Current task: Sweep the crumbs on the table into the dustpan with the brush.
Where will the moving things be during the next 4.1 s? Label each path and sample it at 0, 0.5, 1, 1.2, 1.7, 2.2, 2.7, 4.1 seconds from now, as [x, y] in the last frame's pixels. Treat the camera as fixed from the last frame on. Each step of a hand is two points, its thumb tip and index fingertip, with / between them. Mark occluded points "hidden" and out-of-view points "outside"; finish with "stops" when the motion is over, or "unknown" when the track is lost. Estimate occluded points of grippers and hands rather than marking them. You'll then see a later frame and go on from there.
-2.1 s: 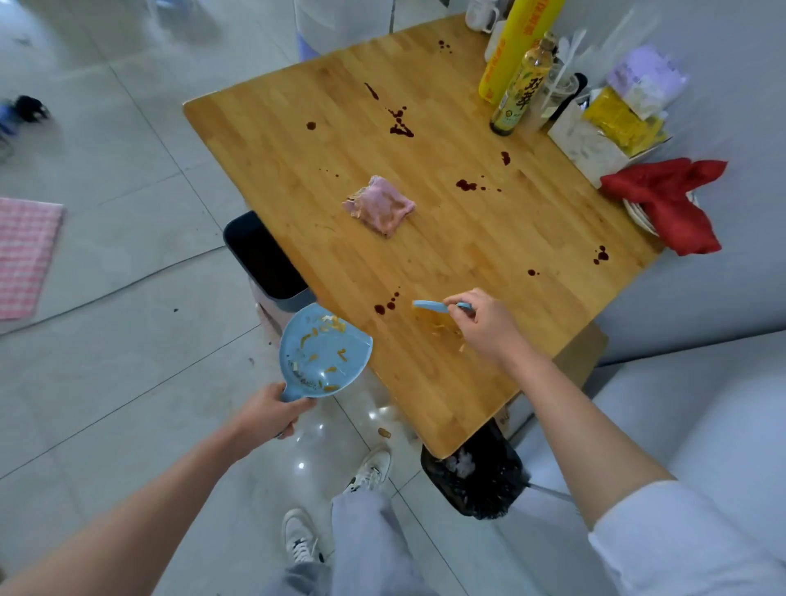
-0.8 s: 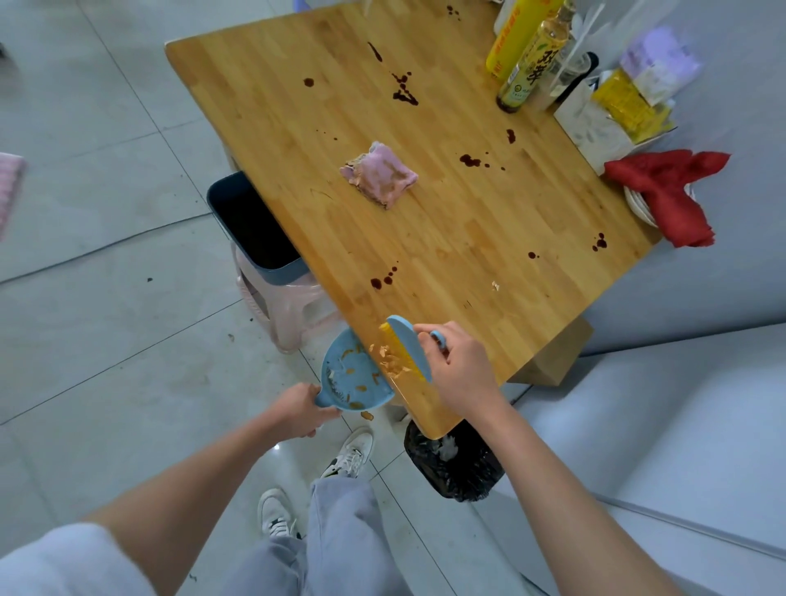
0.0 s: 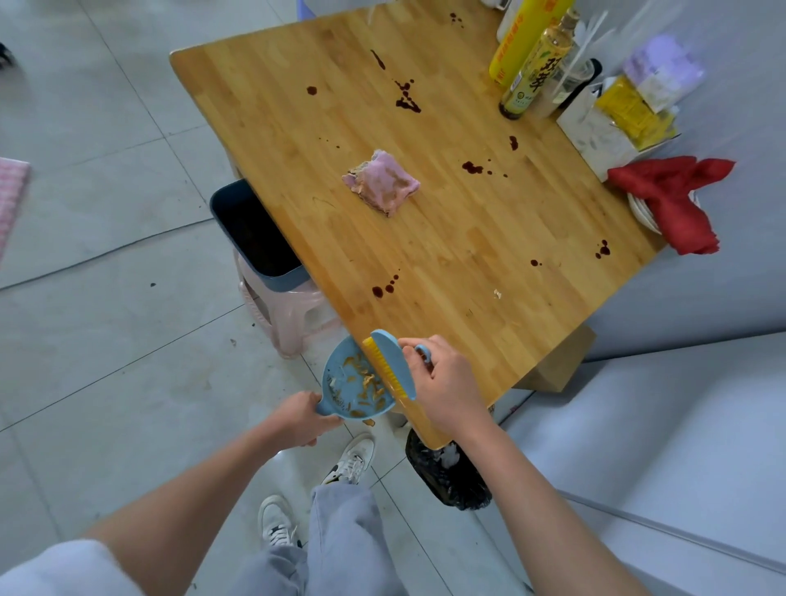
small blue dustpan: [356, 380] [352, 379] [354, 379] [349, 379] [324, 381] [447, 303] [445, 306] [362, 397]
blue hand brush with yellow bristles: [391, 362] [526, 282] [379, 353] [389, 367] [435, 351] [592, 277] [564, 282] [408, 371]
left hand: [341, 418]/[330, 422] [336, 414]/[326, 413] [338, 415]/[327, 416] [331, 419]/[318, 420] [297, 430]/[284, 431] [437, 340]/[420, 350] [436, 342]/[420, 350] [344, 438]/[330, 445]
right hand: [409, 345]/[399, 342] [540, 279]/[532, 274] [398, 358]/[389, 348] [407, 354]/[395, 350] [466, 341]/[451, 337] [624, 273]/[611, 271] [592, 276]/[580, 275] [424, 358]/[415, 356]

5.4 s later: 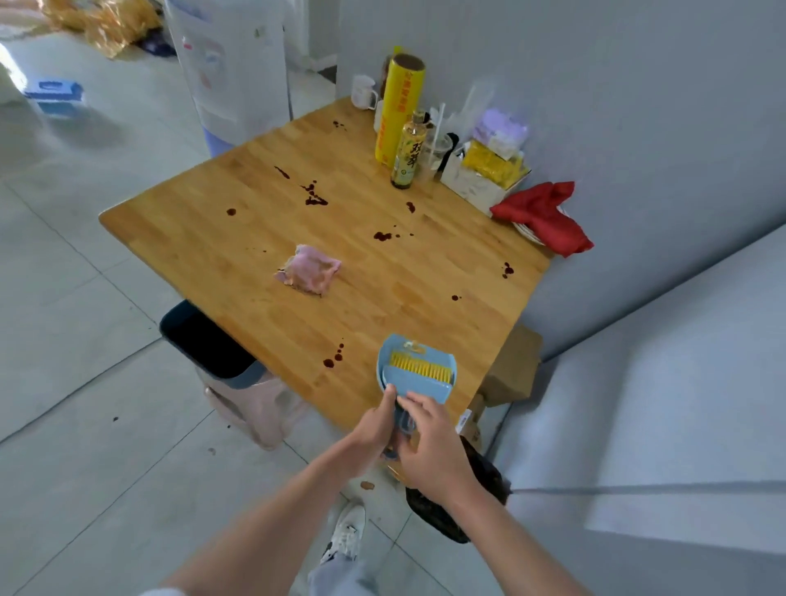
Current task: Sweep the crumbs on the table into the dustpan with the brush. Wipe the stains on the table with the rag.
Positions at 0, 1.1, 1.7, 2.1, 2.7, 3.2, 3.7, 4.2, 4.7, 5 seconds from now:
small blue dustpan: [416, 379] [436, 393] stops
blue hand brush with yellow bristles: [418, 372] [437, 382] stops
pink rag: [308, 269] [308, 269] [308, 269] [281, 252] [171, 144] [264, 141] [350, 146] [346, 139] [344, 125] [359, 122]
white mug: [364, 92] [364, 92] [364, 92] [364, 92] [364, 92] [364, 92] [364, 92] [364, 92] [364, 85] [354, 68]
left hand: [392, 383]/[415, 420] [356, 367]/[354, 378] [217, 258]/[217, 271] [180, 187]/[189, 195] [162, 103]/[162, 109] [245, 89]/[241, 93] [318, 98]/[331, 102] [332, 89]/[337, 93] [355, 93]/[372, 78] [351, 80]/[361, 69]
right hand: [397, 426]/[398, 389] [418, 403]/[414, 398] [314, 259]/[338, 272] [284, 231]/[283, 240] [163, 110]/[166, 115] [268, 114]/[264, 127] [341, 133]/[351, 135] [332, 122]/[349, 128] [331, 108]/[342, 109] [345, 106]/[360, 105]

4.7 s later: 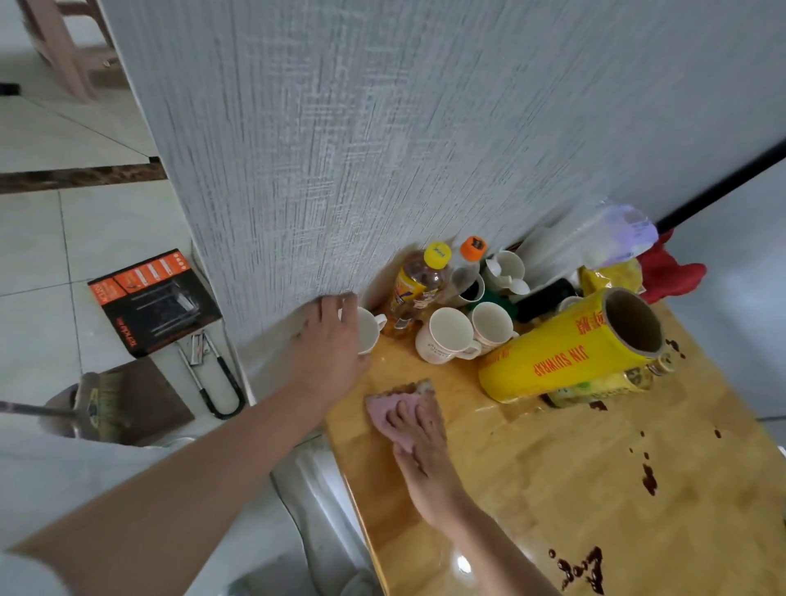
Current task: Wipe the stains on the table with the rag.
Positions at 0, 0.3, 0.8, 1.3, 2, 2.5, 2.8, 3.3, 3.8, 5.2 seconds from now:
pink rag: [400, 413] [384, 373] [468, 421] [492, 433] [538, 442] [551, 443] [483, 429] [449, 462] [424, 468] [577, 546]
white mug: [361, 331] [339, 335] [356, 345] [356, 337] [345, 340] stops
yellow roll of cling film: [569, 347] [569, 347] [569, 347] [569, 347] [586, 342] [544, 359] [482, 335] [445, 324] [432, 326] [432, 326]
left hand: [371, 361]/[348, 303] [360, 359]/[325, 312] [373, 371]/[344, 319] [370, 364]/[346, 317] [602, 388]/[566, 283] [576, 404]/[549, 308] [518, 384]/[469, 274] [474, 370]/[424, 282] [430, 355]/[389, 309] [428, 447]/[429, 444]
right hand: [394, 437]/[387, 406] [369, 390]/[372, 356] [454, 441]/[460, 404] [477, 444]/[468, 420] [506, 446]/[509, 427] [521, 449]/[523, 423] [465, 446]/[452, 417] [432, 493]/[420, 456] [400, 493]/[391, 457] [535, 544]/[536, 504]

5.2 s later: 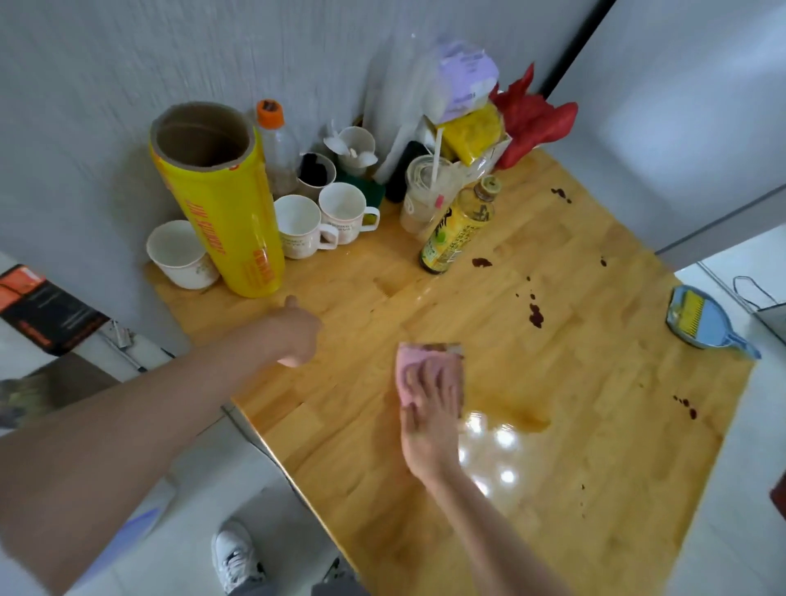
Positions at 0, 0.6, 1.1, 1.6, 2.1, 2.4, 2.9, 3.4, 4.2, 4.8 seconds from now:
pink rag: [429, 375] [419, 323] [505, 271] [403, 298] [442, 335] [443, 343] [430, 374] [436, 418] [496, 482] [529, 533]
yellow-labelled tea bottle: [457, 227] [468, 214] [397, 220] [356, 228] stops
left hand: [296, 336]/[308, 337] [490, 233]/[453, 178] [421, 216]/[391, 173] [373, 238]/[357, 185] [369, 250]/[341, 184] [326, 312]/[320, 292] [311, 384]/[340, 352] [331, 408]/[347, 360] [325, 450]/[345, 401] [328, 455]/[350, 399]
right hand: [412, 391]/[415, 360] [418, 342]/[404, 327] [497, 280]/[501, 268] [413, 305]/[396, 310] [438, 348]/[425, 352] [425, 352]/[427, 331] [412, 382]/[407, 366] [427, 442]/[412, 429] [494, 488]/[482, 478] [521, 559]/[520, 533]

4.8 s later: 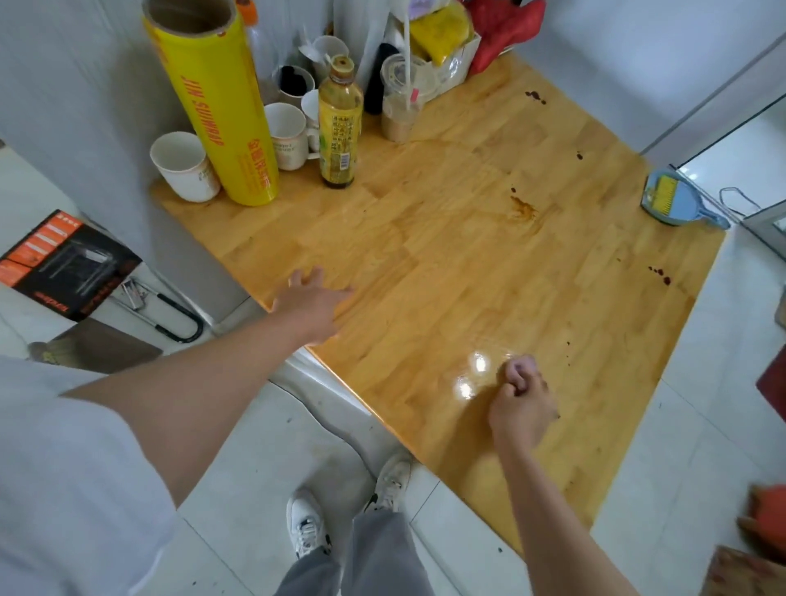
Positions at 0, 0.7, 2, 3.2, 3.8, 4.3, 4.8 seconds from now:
pink rag: [521, 372] [401, 389] [511, 477] [616, 360] [466, 342] [478, 298] [502, 235]
left hand: [340, 329]/[353, 284] [339, 332]/[353, 284] [445, 396]/[449, 331] [448, 397]/[444, 333] [444, 324]/[434, 304] [392, 262]/[391, 200] [388, 263]/[389, 202]
right hand: [514, 392]/[513, 375] [410, 418]/[393, 403] [496, 501]/[487, 471] [602, 365]/[598, 345] [474, 363]/[457, 355] [488, 316]/[468, 311] [505, 252]/[490, 246]

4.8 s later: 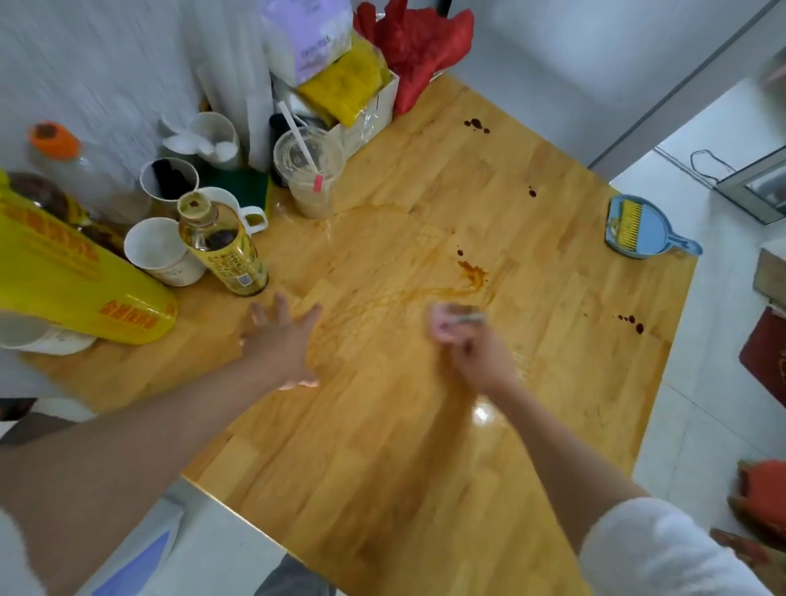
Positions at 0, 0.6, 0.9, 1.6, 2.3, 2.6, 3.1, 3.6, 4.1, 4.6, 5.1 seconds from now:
pink rag: [452, 322] [476, 297] [354, 282] [334, 266] [405, 251] [361, 192] [450, 221] [529, 272] [604, 337] [636, 377] [633, 428]
clear plastic cup with straw: [309, 171] [309, 171] [309, 171] [309, 171] [315, 159] [306, 137] [324, 155] [323, 189] [321, 202] stops
left hand: [321, 381]/[317, 301] [293, 366]/[278, 292] [283, 368]/[260, 290] [289, 355]/[269, 303] [346, 178]/[274, 132] [332, 159]/[259, 106] [353, 184]/[287, 134] [348, 222]/[281, 160] [429, 399]/[432, 345] [494, 447]/[467, 380] [495, 448]/[466, 380]
right hand: [457, 343]/[440, 336] [462, 314]/[453, 297] [363, 300]/[351, 297] [341, 279]/[328, 281] [404, 266]/[387, 256] [359, 207]/[347, 201] [449, 236]/[433, 239] [524, 293]/[513, 271] [597, 356]/[592, 331] [638, 394]/[625, 369] [630, 440]/[614, 420]

